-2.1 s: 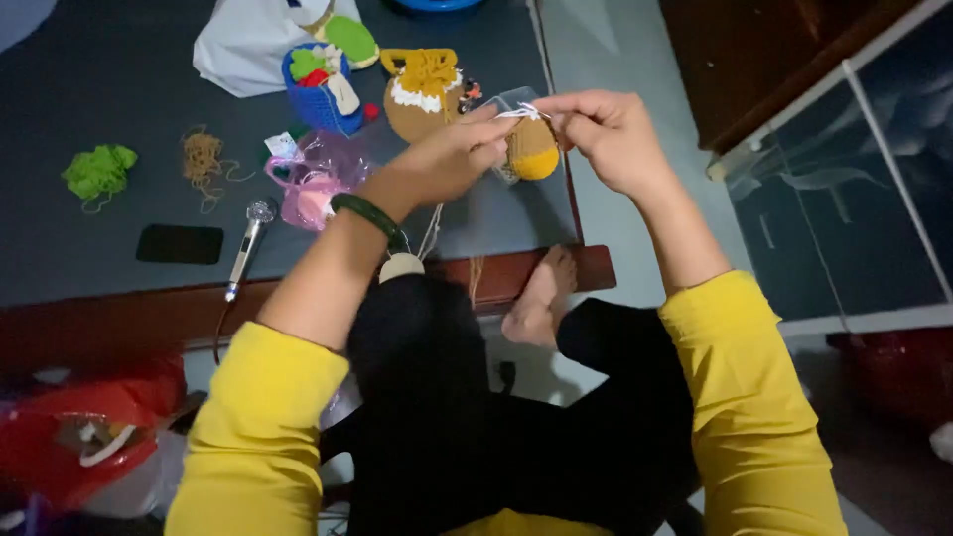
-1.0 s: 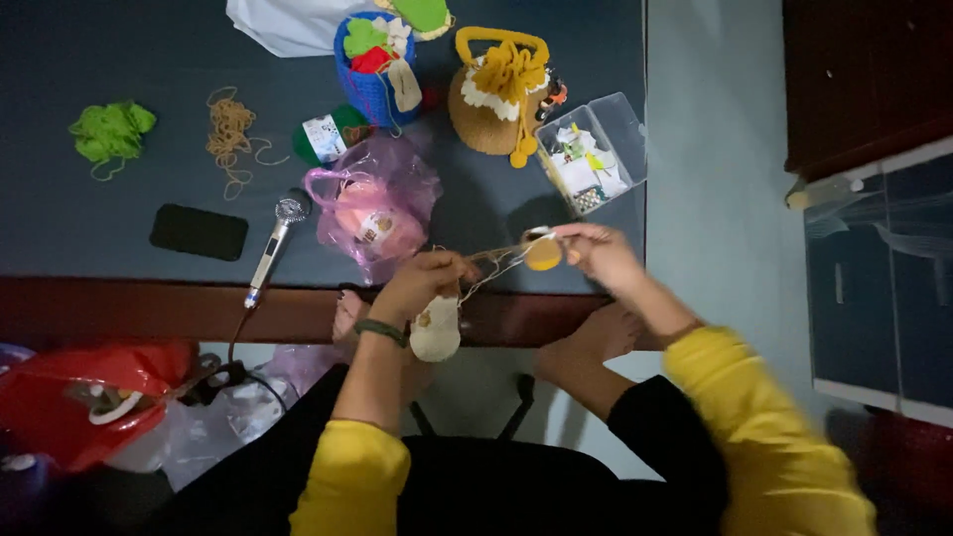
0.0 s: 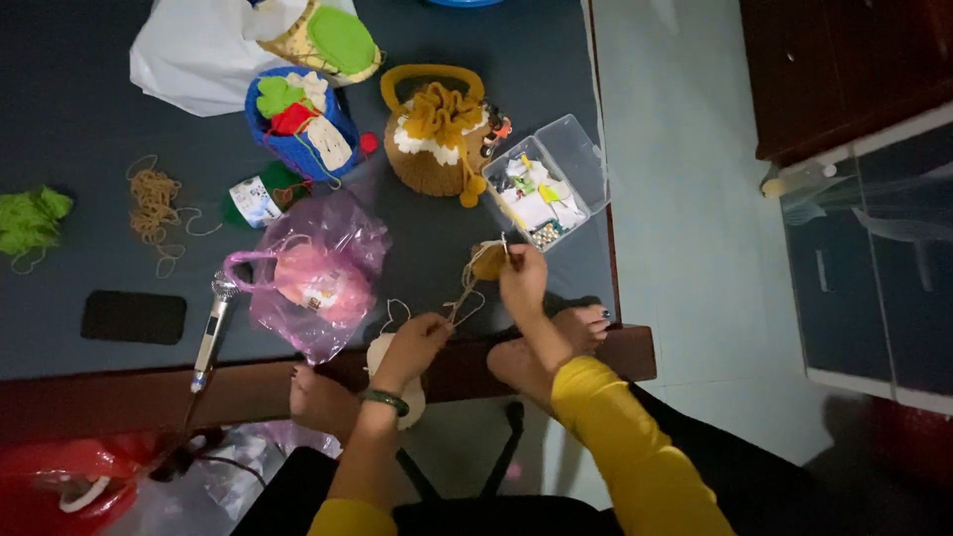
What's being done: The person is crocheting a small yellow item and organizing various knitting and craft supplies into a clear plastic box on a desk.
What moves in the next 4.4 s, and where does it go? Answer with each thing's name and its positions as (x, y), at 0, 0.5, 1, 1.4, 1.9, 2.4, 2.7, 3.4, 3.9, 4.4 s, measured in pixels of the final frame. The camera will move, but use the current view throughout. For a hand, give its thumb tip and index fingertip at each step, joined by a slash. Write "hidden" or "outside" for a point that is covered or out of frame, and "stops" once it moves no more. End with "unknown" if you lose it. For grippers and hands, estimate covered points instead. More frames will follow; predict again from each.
yellow-handled crochet hook: (508, 256) (517, 273) (517, 273) (517, 273) hidden hidden hidden hidden hidden hidden
clear plastic box with hinged lid: (545, 185) (545, 185) (555, 172) (567, 173) (552, 298) (530, 355) (524, 328) (528, 370) (518, 361) (497, 382)
white cloth scraps with green yarn: (532, 194) (532, 194) (532, 194) (550, 192) (543, 320) (524, 369) (515, 350) (593, 381) (506, 380) (486, 380)
left hand: (449, 328)/(453, 331) (447, 330)/(451, 335) (448, 323)/(449, 322) (445, 293)/(439, 283) (501, 350)/(459, 266) (477, 349)/(466, 292) (461, 349)/(458, 296) (452, 400)/(460, 323) (457, 320)/(470, 311) (418, 352)/(417, 268)
right hand: (508, 260)/(511, 248) (602, 219)/(603, 212) (572, 218)/(568, 225) (623, 206)/(616, 215) (643, 282)/(641, 269) (563, 388)/(577, 341) (557, 353)/(566, 301) (570, 412)/(556, 381) (523, 365)/(526, 333) (577, 382)/(550, 386)

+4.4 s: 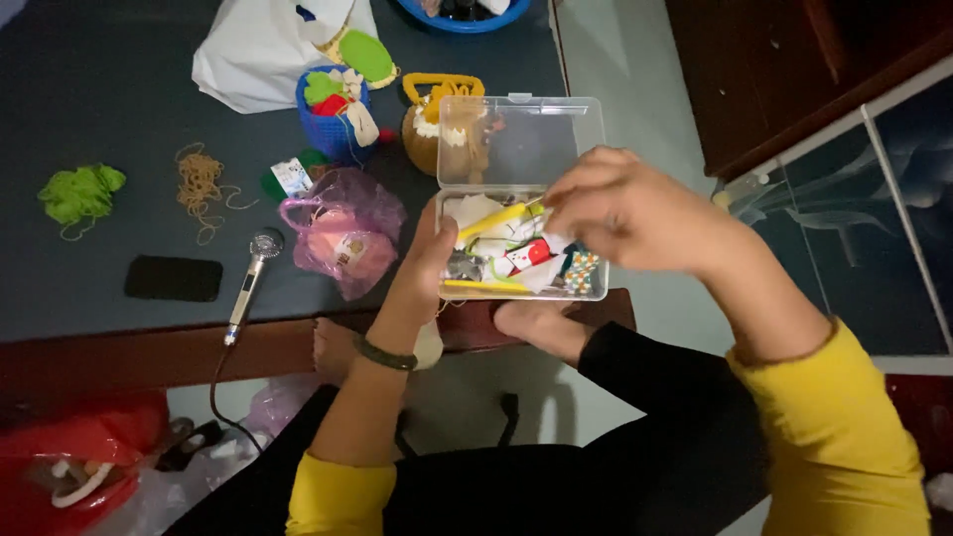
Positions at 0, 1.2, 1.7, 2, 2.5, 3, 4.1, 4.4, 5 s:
clear plastic box with hinged lid: (521, 208) (537, 221) (541, 220) (517, 227) (469, 202) (472, 209) (461, 217) (462, 221) (476, 233)
white cloth scraps with green yarn: (506, 241) (513, 252) (519, 258) (514, 255) (498, 227) (472, 259) (475, 268) (480, 274) (476, 287)
left hand: (460, 209)/(449, 176) (488, 262)/(472, 212) (498, 259)/(471, 211) (487, 251)/(469, 227) (465, 267)/(417, 250) (459, 281)/(433, 246) (479, 306)/(486, 288) (485, 307)/(490, 290) (492, 320)/(494, 312)
right hand: (573, 233)/(554, 239) (549, 247)/(548, 250) (550, 243)/(550, 248) (561, 235)/(533, 230) (561, 220)/(564, 196) (496, 264)/(491, 258) (522, 324)/(542, 335) (539, 245)/(542, 213) (499, 299)/(498, 260)

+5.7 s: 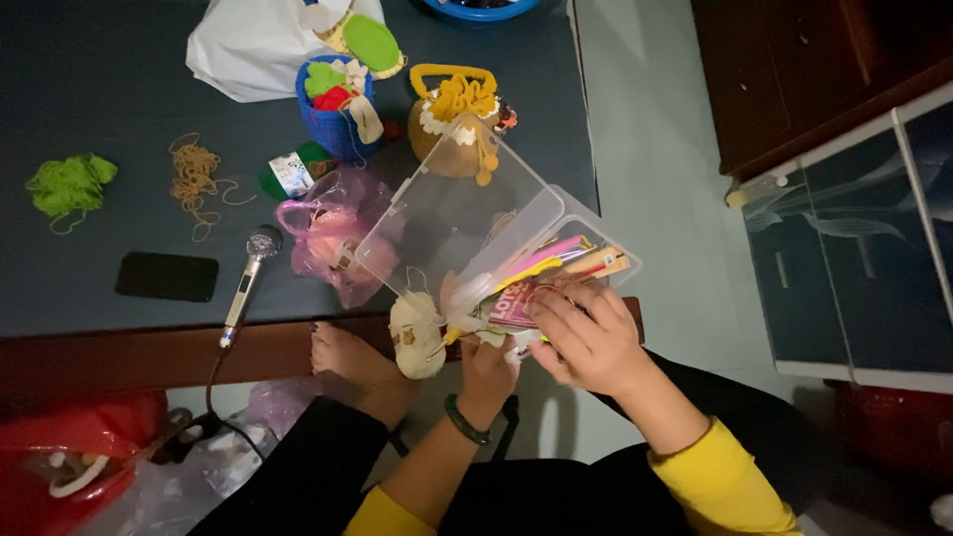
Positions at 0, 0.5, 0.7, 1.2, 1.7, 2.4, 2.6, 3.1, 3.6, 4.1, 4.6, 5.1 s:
clear plastic box with hinged lid: (499, 243) (514, 236) (511, 253) (540, 269) (563, 294) (557, 251) (548, 252) (541, 243) (537, 243) (533, 235) stops
white cloth scraps with green yarn: (499, 323) (507, 281) (510, 287) (515, 289) (501, 297) (510, 266) (505, 263) (530, 257) (569, 259) (568, 278) stops
left hand: (507, 344)/(516, 341) (515, 302)/(460, 253) (500, 284)/(465, 252) (500, 262)/(492, 226) (487, 284)/(500, 257) (495, 303)/(489, 245) (492, 300)/(480, 246) (458, 302)/(463, 249) (447, 297)/(458, 237) (442, 305)/(443, 241) (454, 328)/(452, 246) (466, 329)/(455, 249)
right hand: (532, 331)/(528, 312) (532, 287)/(537, 232) (537, 269)/(530, 226) (547, 284)/(541, 275) (507, 365)/(501, 344) (495, 346)/(520, 313) (509, 328)/(509, 306) (538, 288)/(547, 278) (587, 280)/(598, 262) (627, 286)/(612, 259) (632, 292)/(627, 268) (623, 293)/(613, 271)

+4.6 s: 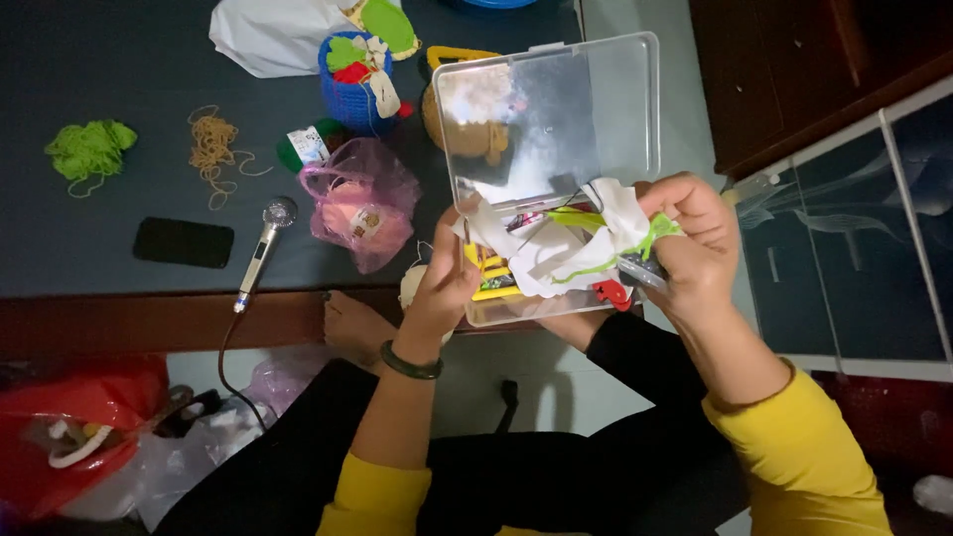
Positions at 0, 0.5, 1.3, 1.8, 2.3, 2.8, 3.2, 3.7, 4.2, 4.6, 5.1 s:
small yellow and brown crochet piece: hidden hidden (512, 211) (512, 211) (512, 211) (512, 211) (512, 211) (512, 211) (512, 211) (514, 217) (569, 206)
yellow-handled crochet hook: hidden hidden hidden (522, 238) (522, 238) (522, 238) (522, 238) (522, 238) (522, 238) (526, 221) (589, 211)
clear plastic box with hinged lid: hidden hidden (496, 221) (488, 92) (497, 101) (514, 60) (590, 83) (567, 98) (563, 112) stops
white cloth scraps with green yarn: (584, 241) (585, 245) (501, 249) (474, 121) (484, 129) (497, 92) (575, 110) (558, 109) (548, 119) stops
left hand: (479, 273)/(476, 201) (492, 272)/(481, 201) (501, 263)/(482, 240) (416, 159)/(409, 142) (429, 169)/(416, 164) (431, 135)/(419, 120) (525, 146)/(505, 127) (511, 158)/(508, 153) (488, 234)/(472, 222) (508, 223)/(492, 198) (560, 207)/(561, 183)
right hand: (648, 241)/(644, 216) (638, 243)/(631, 219) (581, 244)/(579, 203) (573, 227)/(571, 229) (582, 233)/(578, 216) (563, 183)/(558, 185) (646, 155)/(594, 172) (591, 172)/(582, 183) (513, 238)/(536, 222) (529, 236)/(527, 222) (564, 230)/(577, 175)

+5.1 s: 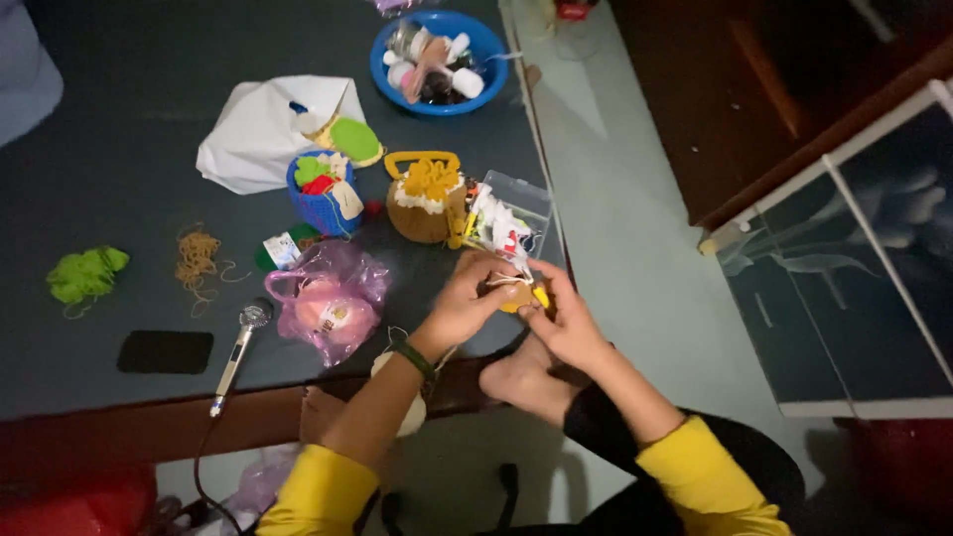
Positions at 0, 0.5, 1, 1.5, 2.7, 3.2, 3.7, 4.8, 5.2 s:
small yellow and brown crochet piece: (514, 293) (569, 440) (524, 264) (534, 224) hidden (654, 173) (535, 213) (538, 232) (540, 301)
yellow-handled crochet hook: (539, 295) (614, 412) (577, 276) (579, 259) hidden (693, 210) (575, 259) (571, 265) (565, 282)
cream yarn skein: (399, 392) (399, 392) (399, 392) (399, 392) (444, 274) (427, 268) (406, 260) stops
left hand: (517, 291)/(515, 270) (545, 372)/(538, 373) (501, 271)/(500, 281) (538, 286)/(516, 267) (439, 304)/(427, 268) (410, 287)/(413, 245) (524, 270)/(493, 247) (530, 289)/(516, 247) (501, 301)/(512, 306)
right hand: (523, 312)/(530, 261) (578, 398)/(571, 388) (552, 282)/(546, 268) (562, 272)/(556, 244) unknown

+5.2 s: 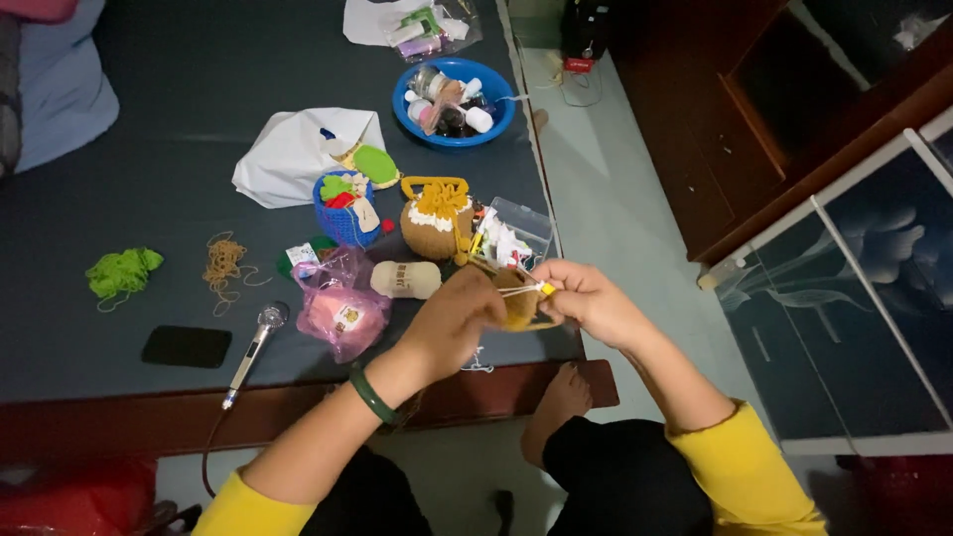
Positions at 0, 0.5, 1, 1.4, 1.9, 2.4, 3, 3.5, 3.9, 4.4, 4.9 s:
small yellow and brown crochet piece: (520, 302) (516, 327) (508, 303) (505, 308) (499, 301) (508, 314) (513, 311) (511, 321) (513, 331) (512, 320) (504, 285)
yellow-handled crochet hook: (545, 289) (544, 302) (548, 299) (548, 302) (543, 299) (550, 301) (552, 297) (536, 300) (527, 317) hidden hidden
left hand: (488, 309)/(498, 313) (528, 332)/(516, 291) (525, 311)/(518, 282) (516, 314)/(517, 288) (511, 303)/(516, 271) (501, 313)/(513, 276) (506, 316)/(516, 280) (509, 316)/(523, 291) (517, 334)/(530, 305) (513, 324)/(519, 324) (510, 298)/(520, 279)
right hand: (542, 305)/(530, 294) (548, 323)/(521, 299) (539, 316)/(524, 275) (532, 319)/(531, 269) (524, 307)/(532, 254) (547, 310)/(533, 262) (540, 305)/(534, 291) (546, 302)/(521, 281) (570, 315)/(536, 314) (569, 320)/(538, 319) (545, 312)/(533, 317)

